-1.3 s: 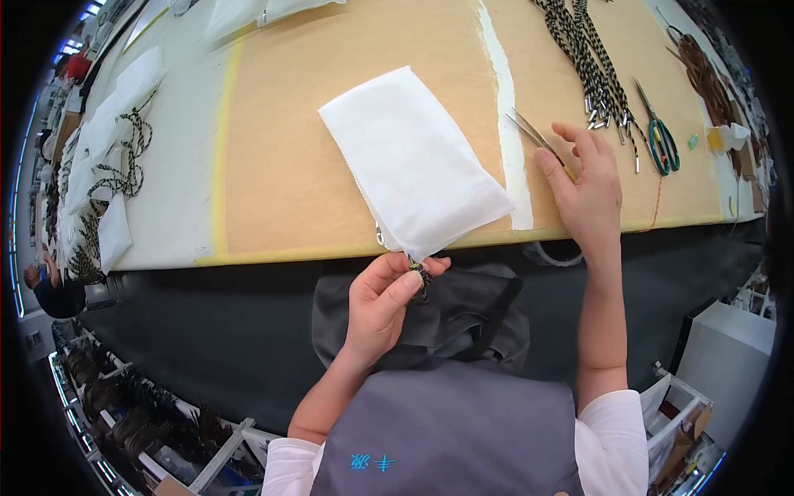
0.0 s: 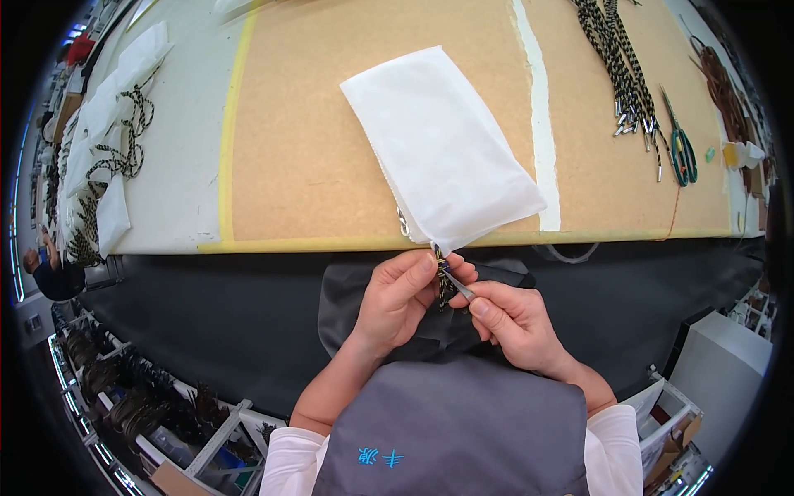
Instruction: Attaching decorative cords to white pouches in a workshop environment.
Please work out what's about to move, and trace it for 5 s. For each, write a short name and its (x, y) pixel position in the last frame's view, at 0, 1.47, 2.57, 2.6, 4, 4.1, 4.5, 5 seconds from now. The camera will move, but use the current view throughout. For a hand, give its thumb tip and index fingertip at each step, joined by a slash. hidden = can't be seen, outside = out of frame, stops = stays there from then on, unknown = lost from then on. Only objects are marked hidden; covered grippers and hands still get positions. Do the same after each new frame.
black and yellow braided cord: (443, 275) (432, 268) (431, 267) (431, 267) (449, 261) (448, 259) (436, 255) (443, 262)
metal tweezers with yellow handle: (465, 291) (456, 289) (454, 288) (454, 288) (447, 279) (448, 273) (453, 275) (459, 274)
left hand: (423, 259)/(457, 261) (423, 260)/(455, 271) (409, 254)/(444, 262) (409, 254)/(445, 261) (413, 245)/(449, 254) (414, 245)/(449, 255) (414, 239)/(458, 238) (428, 247)/(463, 255)
right hand: (475, 304)/(456, 302) (466, 300)/(451, 305) (466, 297)/(436, 297) (466, 295)/(436, 297) (456, 290)/(450, 311) (455, 287)/(453, 289) (463, 279)/(455, 308) (468, 282)/(461, 307)

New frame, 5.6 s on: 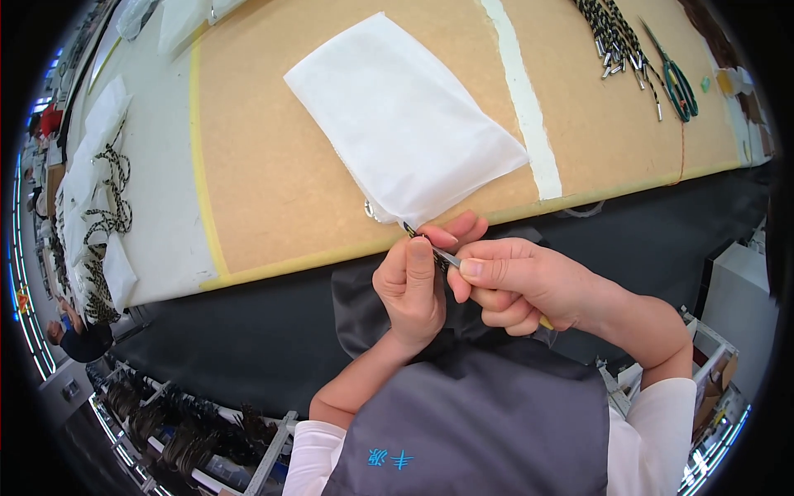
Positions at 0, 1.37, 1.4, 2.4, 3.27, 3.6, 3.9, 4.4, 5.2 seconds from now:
white fabric pouch: (403, 122) (388, 121) (388, 121) (382, 127) (386, 126) (385, 133) (377, 131) (399, 128) (410, 116)
black and yellow braided cord: (435, 254) (433, 257) (434, 257) (421, 265) (418, 260) (417, 259) (428, 257) (482, 247) (476, 254)
metal tweezers with yellow handle: (455, 262) (471, 267) (472, 265) (463, 282) (444, 274) (530, 215) (590, 97) stops
left hand: (414, 246)/(453, 239) (405, 243)/(449, 237) (406, 245)/(449, 236) (384, 242)/(432, 238) (388, 246)/(434, 239) (382, 253)/(436, 234) (423, 277)/(456, 256) (429, 243)/(447, 227) (428, 242)/(439, 230)
right hand: (464, 270)/(471, 294) (475, 277)/(467, 298) (474, 280)/(471, 292) (475, 284)/(452, 317) (458, 278)/(450, 311) (539, 240)/(535, 237) (489, 212)/(509, 184) (473, 256)/(475, 230) (450, 255)/(461, 236)

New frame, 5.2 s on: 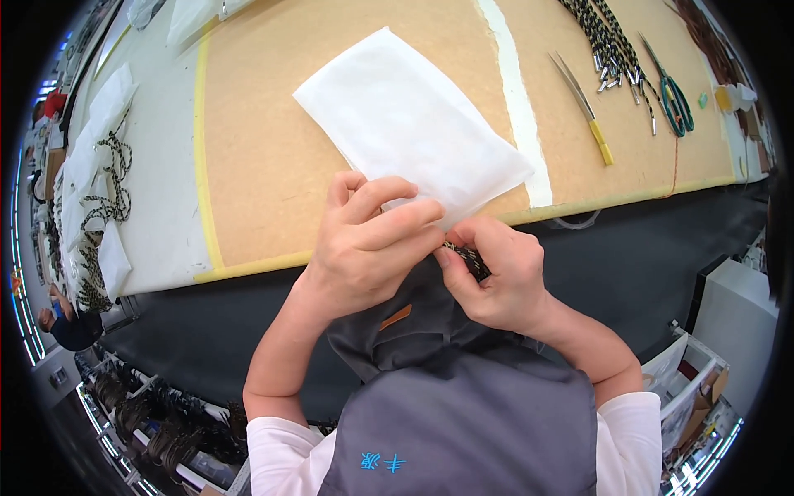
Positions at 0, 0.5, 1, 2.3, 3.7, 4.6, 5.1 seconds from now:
white fabric pouch: (409, 122) (406, 137) (410, 133) (67, 143) (111, 98) stops
black and yellow braided cord: (466, 257) (438, 279) (443, 295) (89, 213) hidden hidden hidden
white fabric pouch: hidden hidden hidden hidden outside (371, 150) (378, 166)
left hand: (421, 243)/(431, 232) (414, 279)/(434, 255) (413, 267)/(438, 259) (48, 206)/(60, 197) outside (357, 288)/(358, 274) (389, 280)/(379, 267)
right hand: (441, 257)/(453, 239) (456, 312)/(465, 287) (481, 325)/(480, 311) (413, 271)/(385, 202) outside (483, 220)/(504, 209) (502, 218)/(504, 223)

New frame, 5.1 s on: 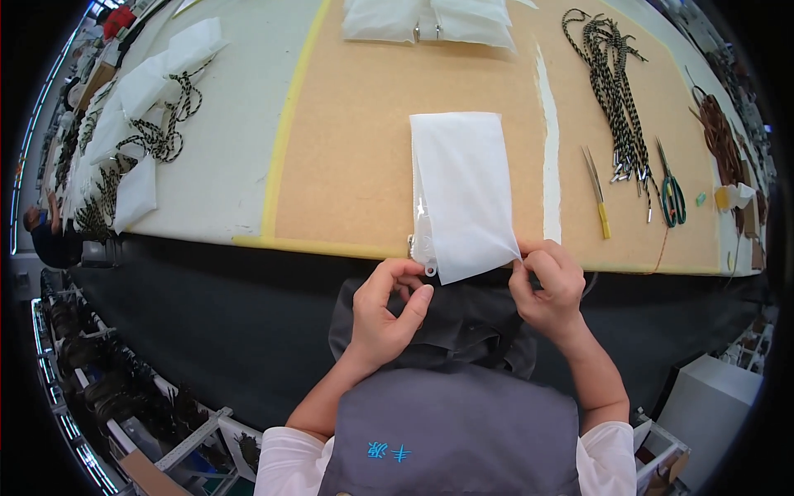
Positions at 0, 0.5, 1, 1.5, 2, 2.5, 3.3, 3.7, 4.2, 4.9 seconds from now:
white fabric pouch: (464, 195) (469, 181) (475, 168) (467, 179) (467, 179) (469, 197) (470, 217) (470, 205) (457, 180) (462, 185)
black and yellow braided cord: hidden hidden (632, 114) (545, 221) (541, 247) (543, 251) (540, 247) (542, 239) (443, 289) (485, 273)
left hand: (428, 288)/(422, 276) (454, 270)/(464, 255) (477, 255)/(483, 236) (474, 334)/(479, 308) (458, 331)/(467, 304) (449, 246)/(459, 236) (459, 312)/(456, 296) (454, 301)/(452, 290) (414, 379)/(388, 370) (449, 353)/(456, 332)
right hand: (524, 260)/(526, 262) (539, 246)/(545, 244) (639, 105)/(635, 104) (488, 328)/(498, 322) (463, 332)/(456, 325) (454, 288)/(446, 285) (459, 301)/(442, 273) (481, 320)/(485, 295) (463, 250)/(464, 232) (459, 331)/(449, 334)

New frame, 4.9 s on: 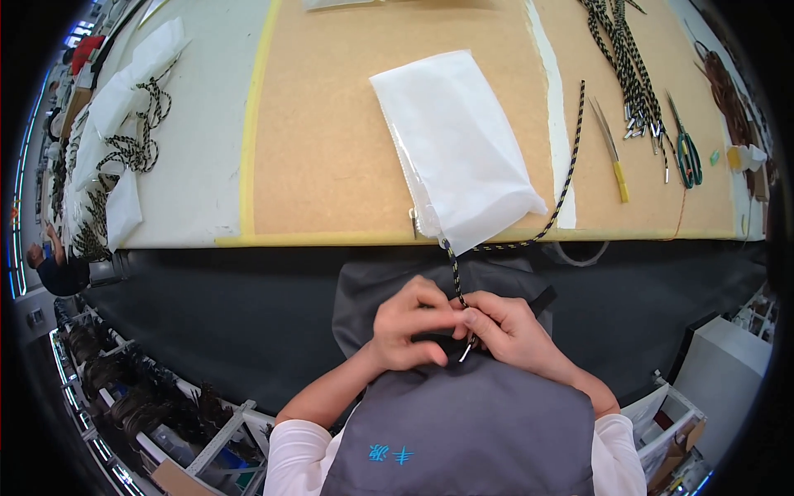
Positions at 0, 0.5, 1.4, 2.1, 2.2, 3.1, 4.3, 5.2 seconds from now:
white fabric pouch: (454, 149) (454, 149) (448, 126) (482, 90) (482, 90) (482, 90) (470, 143) (465, 146)
black and yellow braided cord: (490, 247) (466, 276) (454, 278) (448, 255) (440, 253) (449, 242) (446, 244) (433, 245)
left hand: (455, 342)/(462, 319) (435, 274)/(448, 267) (454, 329)/(474, 327) (443, 294)/(458, 282) (437, 289)/(445, 271) (440, 291)/(449, 275) (441, 260)/(452, 264) (426, 258)/(441, 252)
right hand: (465, 316)/(455, 318) (474, 352)/(458, 346) (474, 213)/(433, 181) (471, 336)/(465, 309) (502, 314)/(502, 308) (449, 263)/(448, 273) (491, 225)/(488, 205) (489, 227)/(489, 216)

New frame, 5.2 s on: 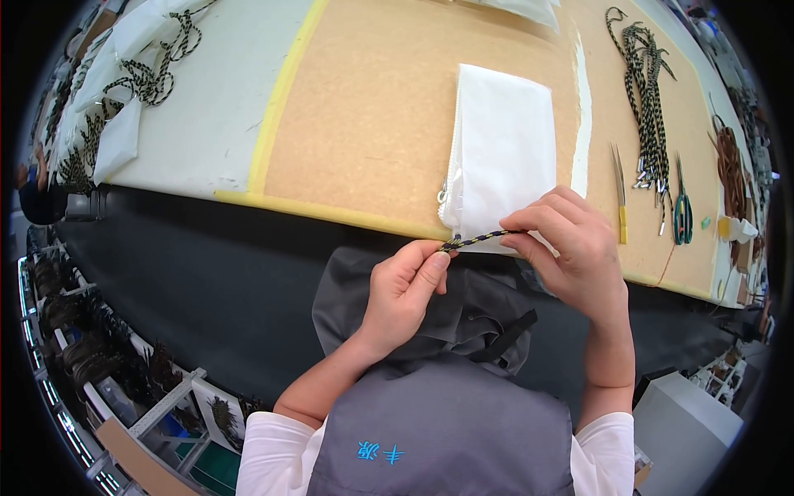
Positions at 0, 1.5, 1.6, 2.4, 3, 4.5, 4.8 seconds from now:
black and yellow braided cord: (454, 244) (453, 258) (454, 257) (453, 256) (441, 256) (446, 271) (452, 264)
left hand: (441, 256)/(454, 253) (444, 256)/(449, 261) (443, 257)/(449, 260) (443, 261)/(439, 258) (438, 265)/(438, 262) (435, 267)/(452, 274) (446, 277)/(442, 274)
right hand: (514, 238)/(519, 228) (490, 273)/(495, 261) (481, 284)/(489, 272) (485, 296)/(485, 287) (450, 235)/(447, 227) (465, 266)/(468, 259) (465, 275)/(473, 269)

